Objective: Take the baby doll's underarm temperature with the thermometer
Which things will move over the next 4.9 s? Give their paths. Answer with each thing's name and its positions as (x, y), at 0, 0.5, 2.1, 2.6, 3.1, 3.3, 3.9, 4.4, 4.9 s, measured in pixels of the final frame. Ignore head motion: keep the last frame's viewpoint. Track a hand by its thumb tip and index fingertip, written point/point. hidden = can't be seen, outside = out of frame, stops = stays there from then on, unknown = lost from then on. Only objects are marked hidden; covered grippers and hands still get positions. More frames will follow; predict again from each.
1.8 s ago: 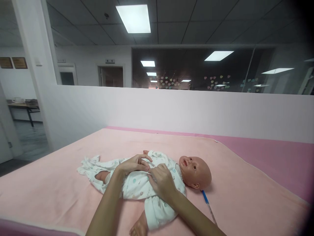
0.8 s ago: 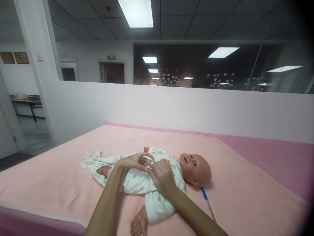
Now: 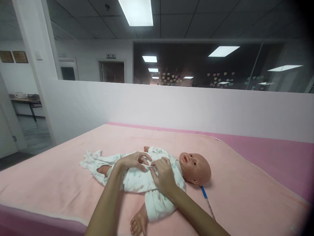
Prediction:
glass thermometer with blue end: (208, 201) (208, 201) (208, 201) (194, 167) (181, 134) (176, 121) (168, 121) (170, 119) (180, 124)
left hand: (145, 173)/(151, 161) (146, 174)/(152, 162) (153, 154)/(156, 160) (175, 136)/(176, 141) (165, 122)/(165, 127) (159, 109)/(164, 112) (159, 106)/(162, 106) (161, 108)/(163, 104) (172, 114)/(176, 110)
right hand: (152, 167)/(152, 168) (154, 167)/(151, 169) (156, 162)/(155, 163) unknown

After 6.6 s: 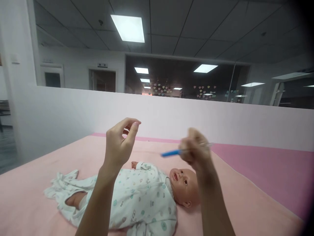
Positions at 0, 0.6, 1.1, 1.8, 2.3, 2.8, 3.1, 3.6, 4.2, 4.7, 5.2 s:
glass thermometer with blue end: (185, 150) (200, 183) (214, 217) outside hidden hidden hidden hidden hidden hidden (196, 225)
left hand: (136, 124)/(141, 126) (147, 127)/(150, 125) (168, 161)/(167, 165) (163, 181)/(166, 183) (158, 174)/(163, 174) (158, 175)/(164, 174) (158, 178)/(164, 174) (159, 178)/(164, 174) (159, 177)/(165, 177) (157, 185)/(160, 182) (148, 184)/(149, 185)
right hand: (175, 138)/(182, 149) (189, 131)/(192, 144) (217, 216)/(225, 228) outside (161, 181)/(159, 184) (162, 181)/(158, 178) (162, 181)/(159, 179) (162, 180)/(160, 173) (163, 180)/(160, 173) (164, 184)/(160, 182) (152, 191)/(150, 189)

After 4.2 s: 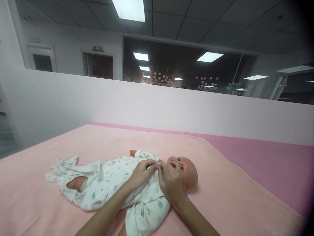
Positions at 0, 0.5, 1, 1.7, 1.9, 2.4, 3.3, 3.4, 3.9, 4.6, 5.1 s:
left hand: (158, 166)/(163, 165) (155, 173)/(158, 170) (147, 172)/(147, 173) (149, 171)/(150, 171) (149, 172)/(150, 171) (149, 169)/(148, 168) (148, 173)/(149, 171) (145, 171)/(147, 167) (132, 178)/(137, 172) (130, 175)/(138, 160) (132, 175)/(139, 161)
right hand: (161, 168)/(158, 162) (162, 172)/(158, 170) (151, 178)/(148, 176) (149, 176)/(148, 176) (148, 177)/(149, 176) (151, 176)/(146, 176) (152, 177)/(151, 182) (152, 179)/(150, 185) (132, 181)/(133, 179) (133, 178)/(131, 178) (133, 178)/(131, 180)

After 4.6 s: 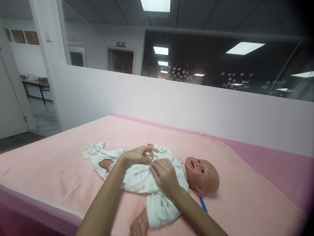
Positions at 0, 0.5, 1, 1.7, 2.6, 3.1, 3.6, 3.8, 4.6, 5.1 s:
glass thermometer with blue end: (205, 209) (205, 209) (205, 209) (205, 209) hidden hidden (231, 193) (202, 169) (170, 152) hidden
left hand: (151, 164)/(158, 152) (152, 165)/(159, 154) (153, 165)/(160, 155) (153, 166)/(160, 157) (162, 149)/(162, 151) (177, 160)/(178, 162) (177, 168)/(179, 165) (176, 166)/(177, 166) (169, 145)/(171, 149) (172, 146)/(173, 151)
right hand: (153, 167)/(151, 167) (153, 167)/(151, 169) (152, 170)/(152, 169) (153, 167)/(157, 166) (200, 208)/(193, 205) unknown

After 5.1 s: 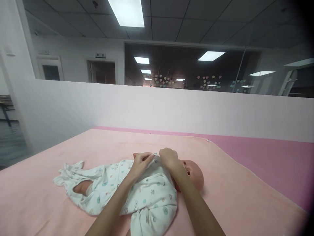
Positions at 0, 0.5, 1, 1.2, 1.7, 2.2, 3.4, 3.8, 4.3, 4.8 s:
left hand: (155, 154)/(157, 158) (150, 148)/(151, 150) (149, 154)/(144, 158) (152, 152)/(144, 157) (150, 154)/(148, 159) stops
right hand: (162, 161)/(161, 157) (164, 160)/(161, 158) (163, 161)/(161, 158) (164, 164)/(161, 160) (172, 157)/(171, 159) (171, 156)/(179, 161) (173, 155)/(181, 159) (173, 156)/(180, 160) (172, 157)/(175, 160) (173, 156)/(174, 160)

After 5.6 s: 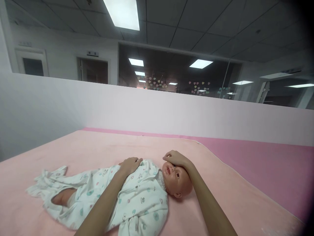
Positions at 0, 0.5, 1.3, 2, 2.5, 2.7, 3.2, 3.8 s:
right hand: (165, 158)/(165, 161) (166, 158)/(165, 162) (165, 159)/(173, 162) (165, 158)/(168, 162) (165, 159)/(166, 162) (165, 158)/(166, 162) (165, 159)/(170, 165) (165, 161)/(168, 166)

